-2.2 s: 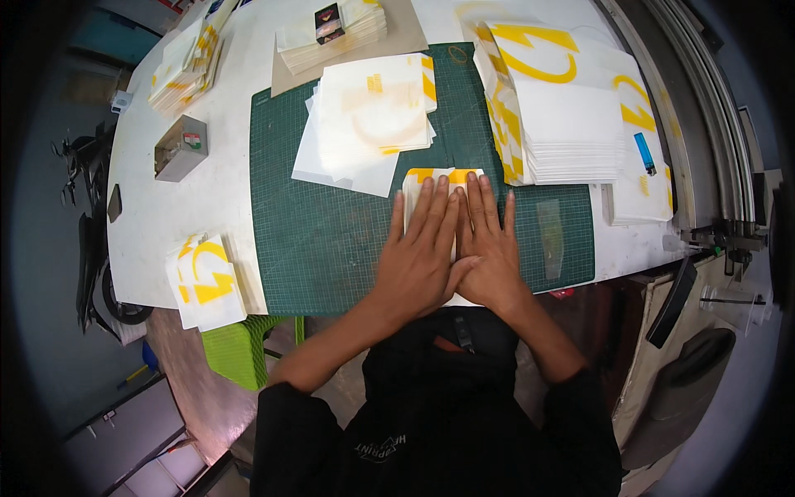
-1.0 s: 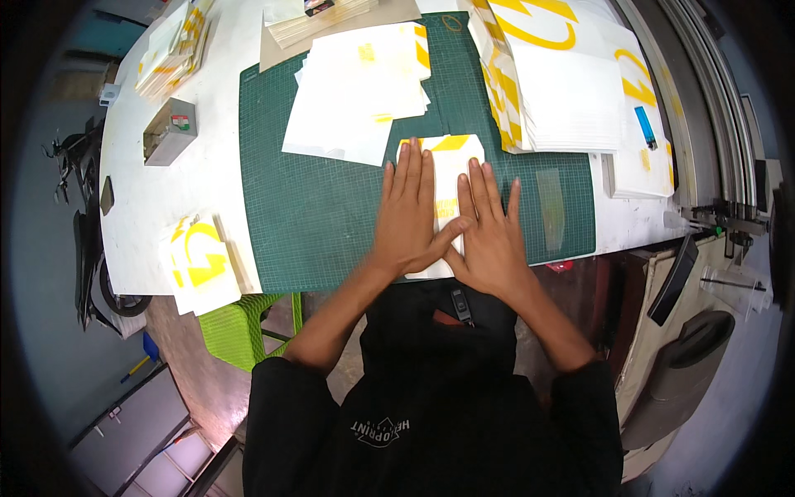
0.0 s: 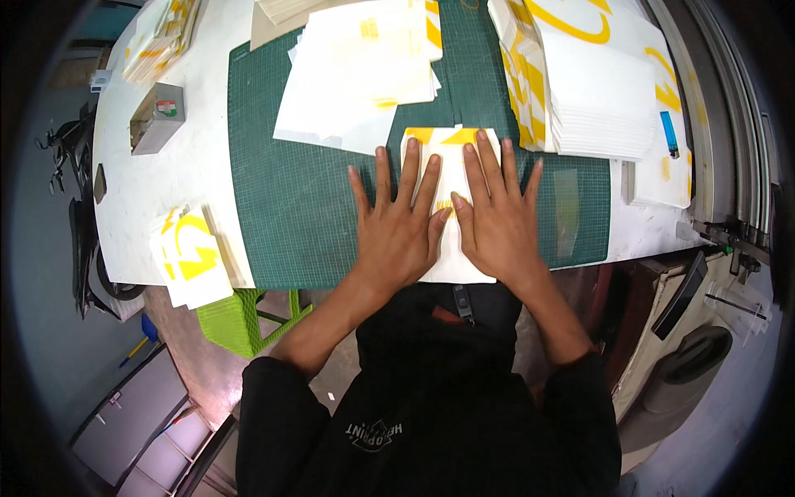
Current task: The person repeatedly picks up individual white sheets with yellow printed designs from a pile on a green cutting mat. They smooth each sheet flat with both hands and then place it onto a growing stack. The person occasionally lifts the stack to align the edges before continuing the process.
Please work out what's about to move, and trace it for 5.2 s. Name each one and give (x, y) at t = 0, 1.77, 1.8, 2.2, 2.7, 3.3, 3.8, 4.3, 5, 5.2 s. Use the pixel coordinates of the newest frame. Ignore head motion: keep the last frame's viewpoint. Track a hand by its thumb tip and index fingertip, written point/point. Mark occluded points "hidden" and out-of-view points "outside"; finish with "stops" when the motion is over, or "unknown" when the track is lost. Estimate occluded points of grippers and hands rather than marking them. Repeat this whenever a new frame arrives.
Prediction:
stack of white and yellow paper bags: (450, 205) (454, 205) (453, 205) (452, 204) (472, 209) (449, 220) (451, 218) (453, 227) (450, 236) (453, 239)
left hand: (443, 214)/(433, 162) (403, 212)/(367, 180) (407, 209)/(367, 180) (428, 192)/(404, 186) (452, 202)/(431, 162) (437, 271)/(357, 174) (428, 260)/(377, 188) (418, 263)/(420, 228) (415, 252)/(396, 207) (415, 243)/(400, 210)
right hand: (460, 196)/(471, 148) (512, 205)/(515, 187) (508, 205)/(511, 187) (494, 203)/(498, 187) (489, 215)/(501, 186) (453, 266)/(487, 170) (475, 257)/(492, 187) (474, 260)/(493, 194) (478, 258)/(496, 198) (484, 242)/(488, 204)

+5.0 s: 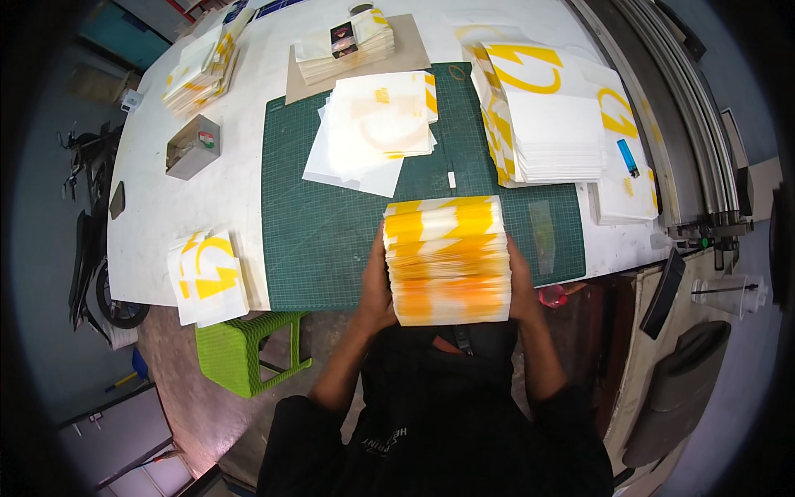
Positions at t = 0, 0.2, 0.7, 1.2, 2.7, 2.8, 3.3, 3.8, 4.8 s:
stack of white and yellow paper bags: (447, 261) (449, 263) (415, 245) (418, 271) (535, 106) (517, 85) (463, 3) (327, 6) (344, 39)
black cigarette pack: (343, 40) (343, 40) (343, 40) (343, 40) (328, 44) (331, 43) (331, 99) (338, 140) (338, 140)
left hand: (418, 278)/(402, 242) (418, 270)/(406, 242) (401, 272)/(399, 277) (413, 298)/(414, 297) (341, 64)/(314, 63) (339, 61)/(311, 61) (333, 116)/(309, 103) (239, 25)/(287, 29) (308, 48)/(303, 59)
right hand: (471, 277)/(483, 225) (476, 265)/(476, 232) (455, 259)/(450, 238) (454, 305)/(450, 290) (596, 138)/(590, 115) (577, 112)/(570, 92) (508, 11)/(506, 13) outside (367, 27)/(393, 27)

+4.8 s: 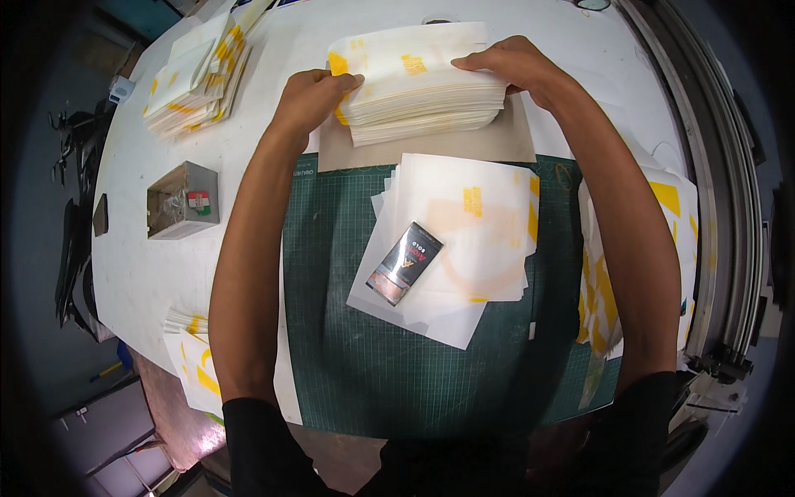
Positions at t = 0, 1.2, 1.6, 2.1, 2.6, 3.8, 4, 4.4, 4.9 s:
stack of white and yellow paper bags: (414, 72) (417, 64) (417, 67) (419, 69) (418, 85) (487, 415) (494, 429) (489, 460) (501, 449)
stack of white and yellow paper bags: (422, 125) (421, 120) (423, 122) (428, 127) (430, 137) (503, 394) (517, 414) (519, 449) (540, 429)
left hand: (358, 77)/(344, 87) (368, 60)/(365, 75) (373, 63)/(364, 75) (373, 62)/(367, 75) (368, 77)/(353, 78) (449, 413)/(448, 373) (459, 432)/(461, 399) (457, 449)/(477, 416) (493, 451)/(507, 415)
right hand: (457, 65)/(481, 66) (448, 58)/(461, 76) (449, 62)/(462, 71) (449, 68)/(454, 70) (454, 80)/(469, 72) (533, 397)/(544, 365) (555, 404)/(553, 366) (560, 490)/(611, 391) (525, 458)/(540, 399)

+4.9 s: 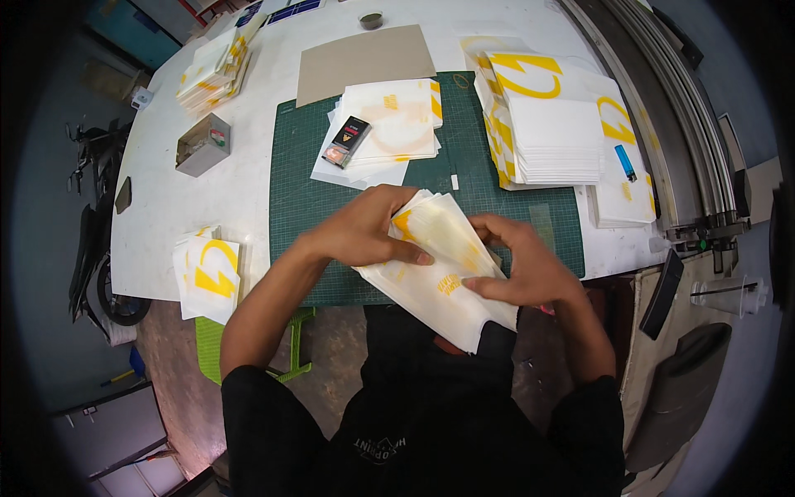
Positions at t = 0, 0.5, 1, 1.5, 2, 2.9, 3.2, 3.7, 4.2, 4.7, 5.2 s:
stack of white and yellow paper bags: (437, 273) (455, 275) (452, 235) (464, 246) (453, 306) (452, 279) (451, 279) (470, 264) (427, 255) (449, 229) (432, 248)
stack of white and yellow paper bags: (457, 224) (466, 257) (449, 227) (453, 185) (441, 223) (445, 196) (444, 193) (462, 202) (442, 210) (449, 188) (433, 206)
left hand: (422, 264)/(430, 227) (437, 210)/(446, 183) (408, 239)/(415, 203) (429, 266)/(398, 199) (430, 307)/(402, 229) (414, 252)/(409, 212) (420, 251)/(403, 206) (429, 254)/(409, 217) (424, 256)/(429, 215) (387, 152)/(413, 168) (410, 259)/(353, 183)
right hand: (468, 287)/(464, 218) (487, 260)/(473, 243) (485, 233)/(482, 213) (473, 259)/(485, 202) (463, 288)/(476, 212) (448, 264)/(477, 209) (454, 261)/(476, 215) (476, 270)/(483, 211) (493, 303)/(493, 179) (486, 233)/(482, 206) (470, 252)/(494, 190)

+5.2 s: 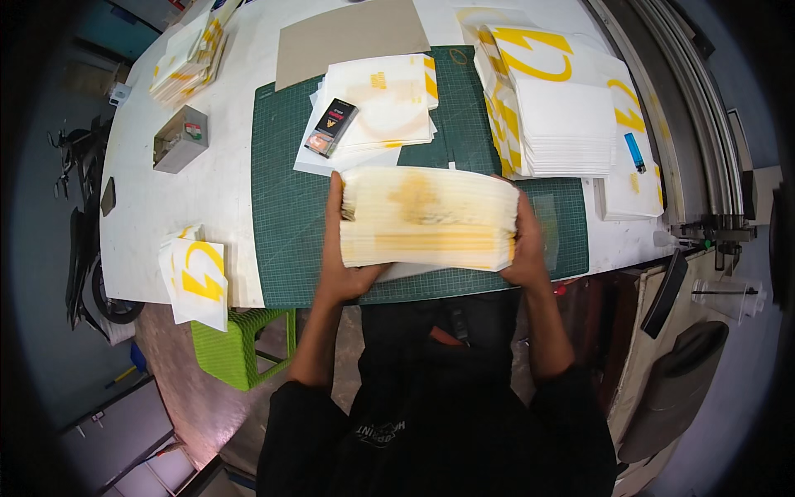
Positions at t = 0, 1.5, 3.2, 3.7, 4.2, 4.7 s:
stack of white and yellow paper bags: (429, 246) (427, 260) (334, 15) stops
stack of white and yellow paper bags: (429, 198) (424, 204) (340, 44) stops
left hand: (404, 259)/(340, 175) (395, 272)/(376, 230) (291, 33)/(300, 38) (285, 20)/(281, 39) (229, 11)/(230, 18) outside/(341, 13)
right hand: (470, 249)/(496, 180) (472, 254)/(498, 196) (377, 4)/(376, 6) outside/(390, 1) outside outside

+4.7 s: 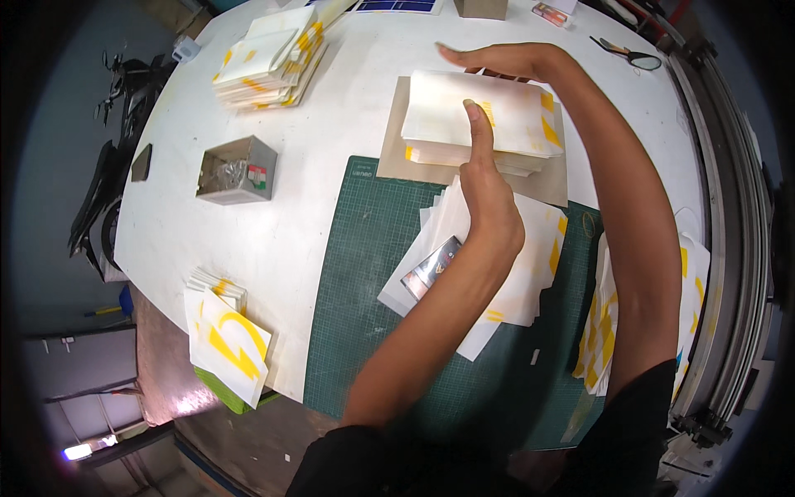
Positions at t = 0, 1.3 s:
left hand: (483, 101)/(496, 115) (463, 69)/(460, 93)
right hand: (451, 62)/(478, 63) (690, 143)/(654, 93)

